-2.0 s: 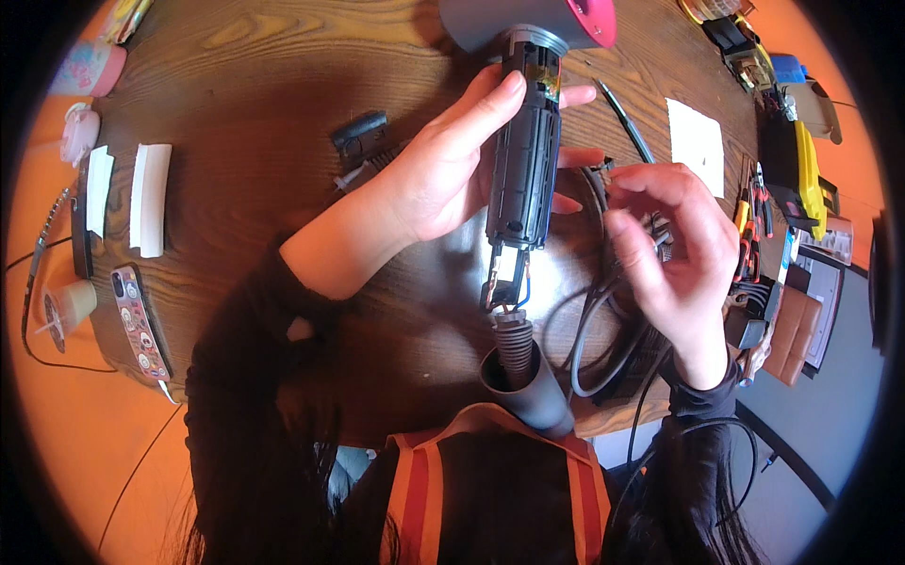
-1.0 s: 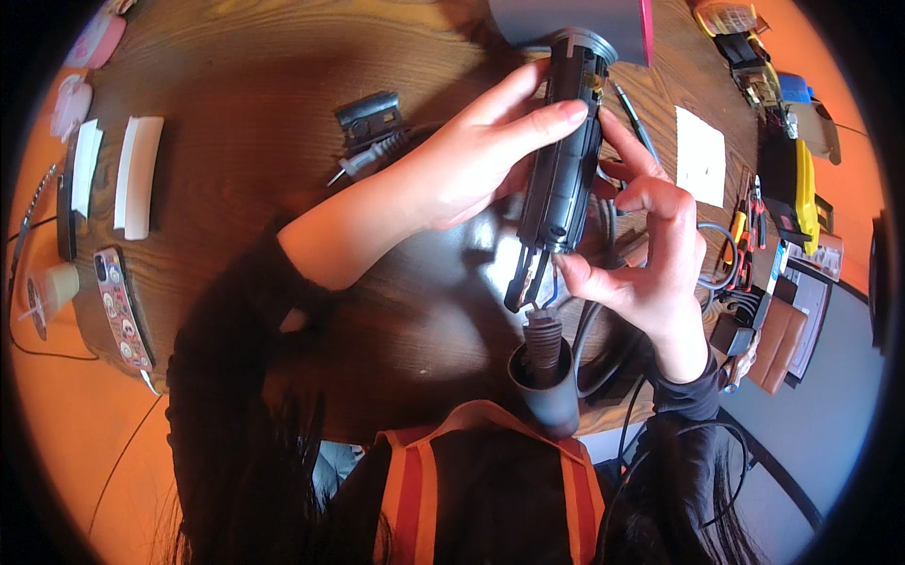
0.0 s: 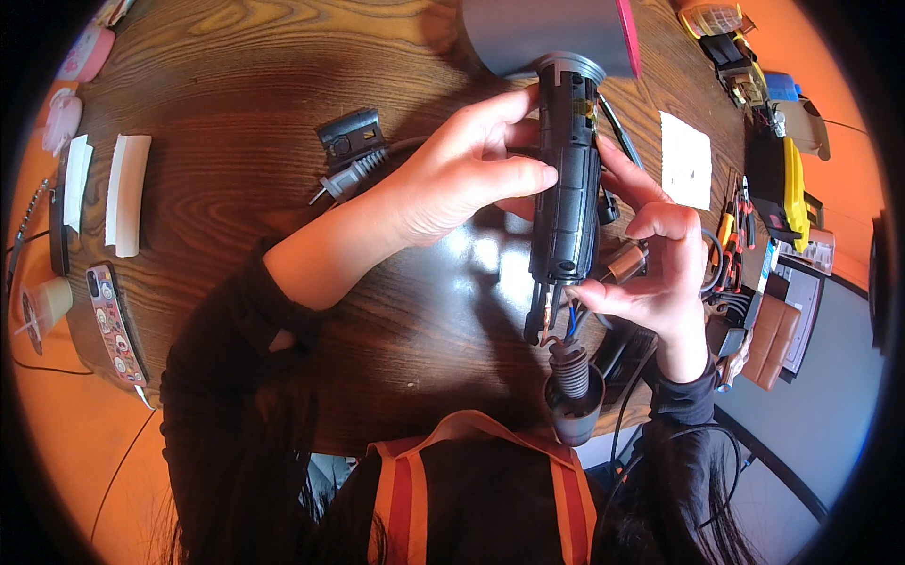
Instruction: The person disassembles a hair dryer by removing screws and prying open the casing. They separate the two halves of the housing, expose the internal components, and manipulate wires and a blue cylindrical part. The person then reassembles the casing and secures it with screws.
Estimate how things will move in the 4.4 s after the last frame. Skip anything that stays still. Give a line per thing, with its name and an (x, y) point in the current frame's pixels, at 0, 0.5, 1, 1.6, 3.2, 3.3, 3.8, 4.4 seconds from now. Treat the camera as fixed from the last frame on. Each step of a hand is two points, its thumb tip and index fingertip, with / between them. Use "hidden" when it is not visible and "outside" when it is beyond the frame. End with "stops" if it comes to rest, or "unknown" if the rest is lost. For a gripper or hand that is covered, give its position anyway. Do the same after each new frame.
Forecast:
gray and pink hair dryer: (567, 148) (560, 154) (527, 143) (499, 124) (495, 123) (500, 128) (541, 132) (551, 137)
red-handled flathead screwdriver: hidden hidden hidden (788, 277) (788, 277) (782, 273) (781, 230) (704, 276)
left hand: (553, 175)/(575, 103) (540, 157)/(551, 107) (518, 142)/(533, 100) (491, 134)/(492, 90) (494, 124)/(496, 85) (503, 122)/(504, 78) (522, 143)/(530, 88) (553, 170)/(542, 109)
right hand: (571, 296)/(631, 228) (567, 301)/(622, 243) (582, 289)/(602, 234) outside (727, 262)/(745, 251) (712, 260)/(723, 244) (765, 263)/(770, 231) (697, 399)/(747, 287)

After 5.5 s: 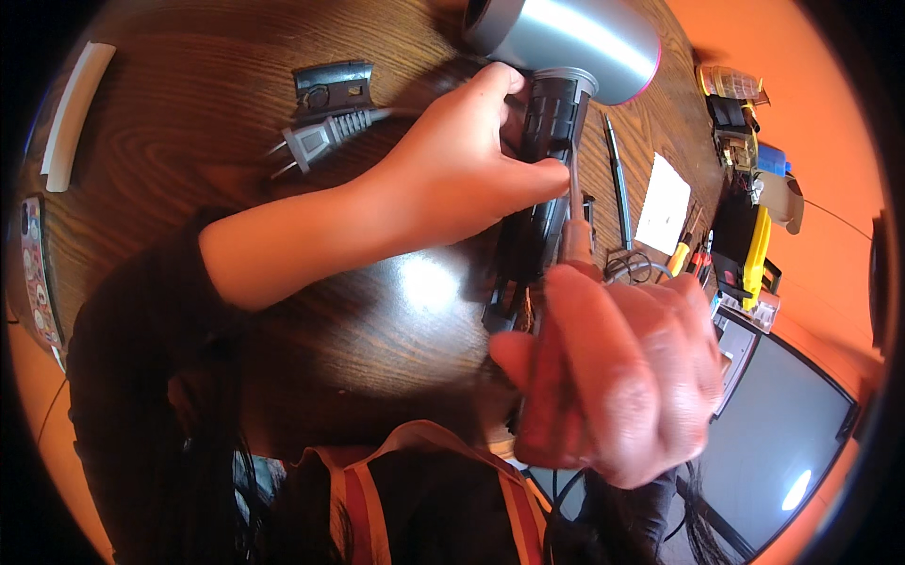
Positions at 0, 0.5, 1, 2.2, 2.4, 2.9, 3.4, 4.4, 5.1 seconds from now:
gray and pink hair dryer: (549, 141) (555, 135) (555, 146) (531, 189) (536, 205) (542, 235) (545, 234) (541, 211) (568, 213)
red-handled flathead screwdriver: (570, 290) (724, 260) (782, 251) (732, 447) (723, 434) (713, 399) (686, 369) (665, 335) (724, 281)
left hand: (560, 174)/(543, 110) (557, 173)/(551, 99) (570, 192)/(571, 104) (556, 188)/(578, 162) (577, 219)/(579, 172) (581, 236)/(586, 202) (588, 216)/(598, 219) (582, 172)/(601, 194) (575, 256)/(601, 155)
right hand: (511, 325)/(571, 272) (691, 365)/(712, 234) (840, 340)/(808, 220) (704, 333)/(718, 295) (703, 338)/(712, 293) (713, 357)/(721, 293) (715, 365)/(722, 295) (726, 340)/(739, 272) (747, 283)/(751, 268)

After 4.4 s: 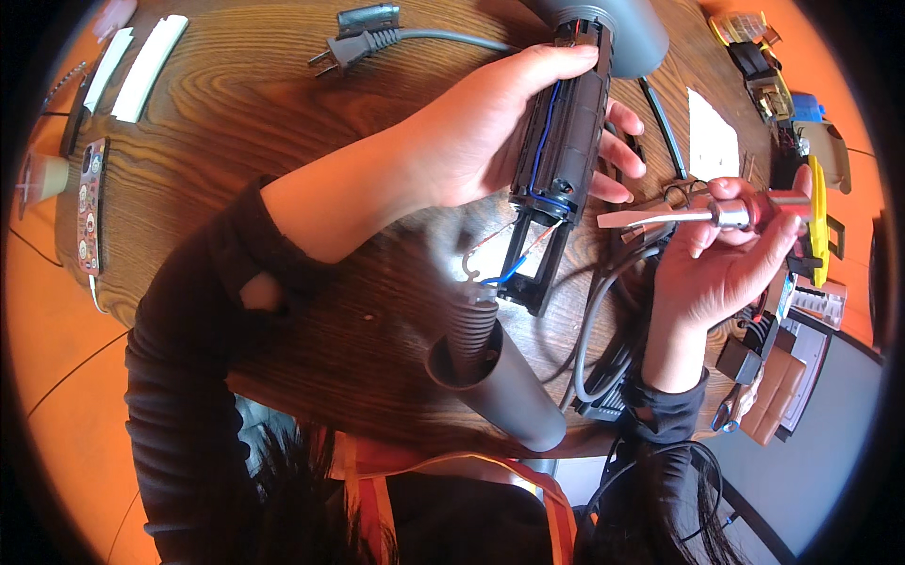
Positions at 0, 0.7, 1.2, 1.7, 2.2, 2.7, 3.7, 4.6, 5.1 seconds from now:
gray and pink hair dryer: (568, 106) (594, 103) (507, 48) (452, 12) (485, 27) (505, 51) (506, 105) stops
red-handled flathead screwdriver: (735, 213) (779, 161) (698, 137) (685, 121) (682, 130) (679, 141) stops
slim dark gray precision screwdriver: (662, 124) (662, 124) (662, 124) (662, 124) (653, 89) (802, 84) (620, 223) (611, 242) (617, 230)
left hand: (583, 41)/(627, 93) (607, 127)/(613, 57) (517, 88)/(548, 21) outside outside (502, 3)/(555, 11) (529, 32)/(526, 70) (541, 39)/(538, 64) (537, 45)/(531, 68)
right hand: (804, 227)/(794, 164) (806, 178)/(805, 165) (683, 155)/(695, 146) (686, 152)/(685, 138) (653, 115)/(661, 89) (770, 106)/(737, 32) (647, 205)/(686, 221) (530, 285)/(573, 152) (670, 250)/(730, 163)

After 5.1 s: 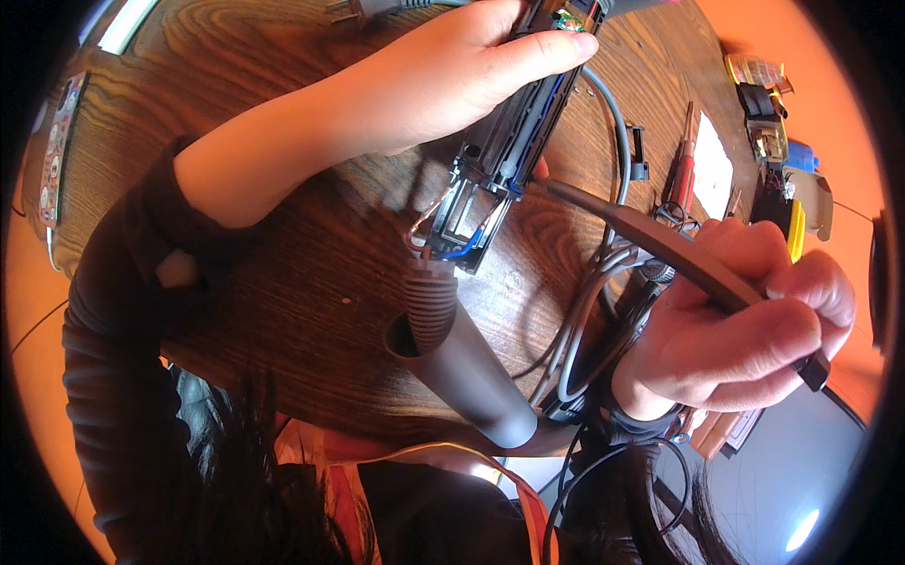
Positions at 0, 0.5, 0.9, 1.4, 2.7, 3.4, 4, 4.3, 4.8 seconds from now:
slim dark gray precision screwdriver: (686, 257) (682, 260) (686, 240) (678, 249) (639, 244) (653, 246) (641, 253) (668, 274) (662, 287)
left hand: (585, 43)/(566, 63) (595, 47)/(572, 62) (616, 61)/(574, 77) (605, 81)/(548, 79) (599, 76)/(561, 69) (603, 72)/(572, 67) (597, 75)/(563, 70) (599, 70)/(564, 65) (603, 71)/(571, 68)
right hand: (704, 278)/(758, 206) (740, 281)/(749, 214) (769, 258)/(755, 221) (718, 255)/(726, 240) (698, 293)/(690, 234) (698, 287)/(701, 255) (686, 292)/(715, 240) (727, 290)/(760, 247) (674, 301)/(722, 274)

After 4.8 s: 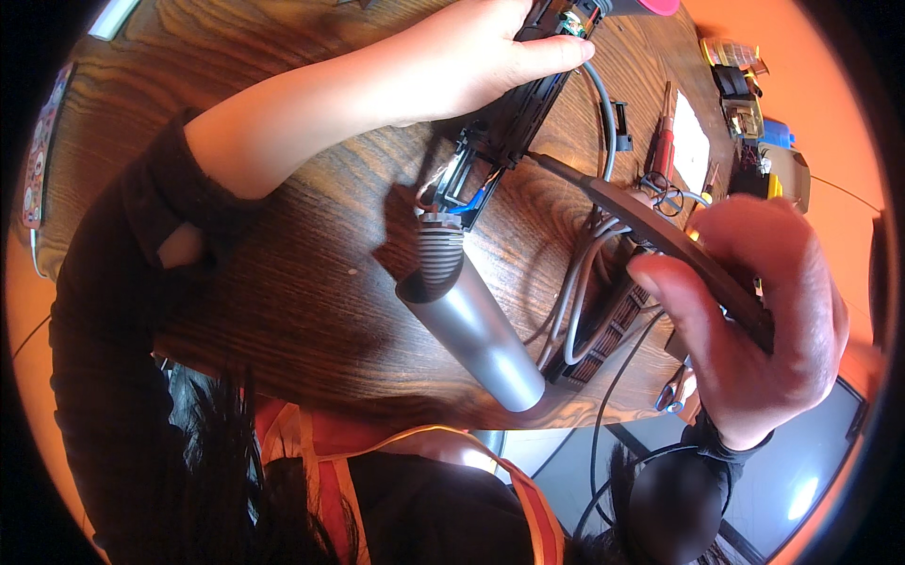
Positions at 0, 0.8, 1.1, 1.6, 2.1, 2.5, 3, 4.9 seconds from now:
gray and pink hair dryer: (530, 89) (530, 90) (530, 90) (529, 89) (528, 85) (519, 75) stops
slim dark gray precision screwdriver: (662, 234) (662, 231) (659, 232) (665, 218) (701, 194) (640, 231) (637, 230) (563, 114)
left hand: (592, 49)/(559, 48) (592, 53)/(557, 53) (592, 58)/(558, 52) (587, 52)/(549, 51) (596, 44)/(557, 51) (566, 42)/(545, 42) (583, 52)/(542, 53) (574, 45)/(540, 50)
right hand: (672, 250)/(715, 218) (720, 269)/(740, 218) (701, 267)/(722, 208) (716, 260)/(716, 211) (763, 235)/(762, 214) (711, 246)/(701, 238) (678, 254)/(674, 242) (529, 176)/(539, 158)

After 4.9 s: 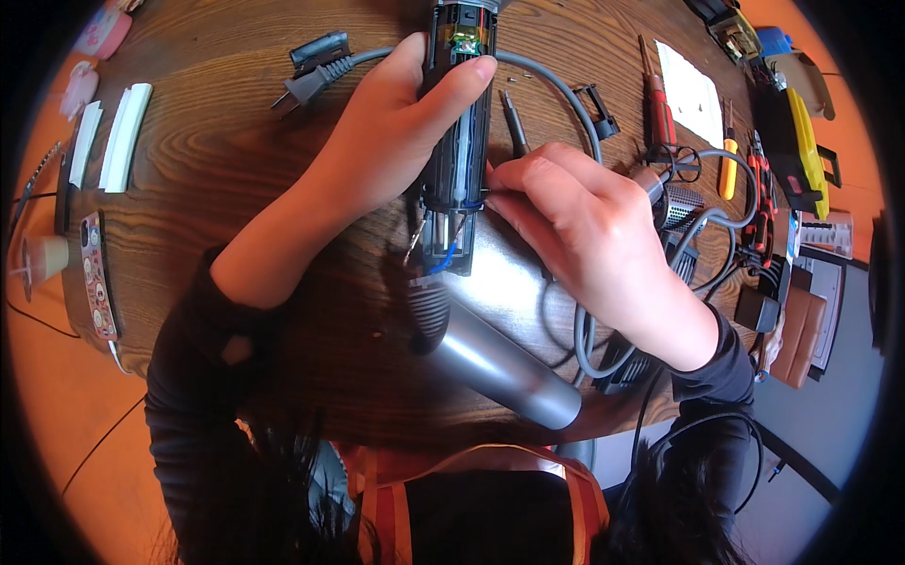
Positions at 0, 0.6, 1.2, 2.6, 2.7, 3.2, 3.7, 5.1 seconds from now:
gray and pink hair dryer: (460, 110) (459, 106) (437, 88) (435, 90) (432, 89) (431, 81) (430, 76) (459, 101)
slim dark gray precision screwdriver: (516, 134) (516, 134) (531, 190) (610, 237) (582, 270) (531, 268) (516, 266) (614, 260)
tiny metal screw: (488, 191) (570, 89) hidden hidden hidden hidden hidden hidden
left hand: (491, 64)/(473, 79) (486, 62)/(476, 79) (441, 49)/(465, 57) (429, 31)/(470, 109) (433, 33)/(471, 112) (418, 23)/(470, 105) (374, 18)/(473, 55) (418, 45)/(509, 81)
right hand: (506, 207)/(506, 188) (582, 101)/(589, 98) (555, 220)/(538, 207) (571, 289)/(594, 229) (541, 312)/(571, 262) (549, 289)/(572, 297) (543, 285)/(558, 306) (614, 285)/(620, 253)

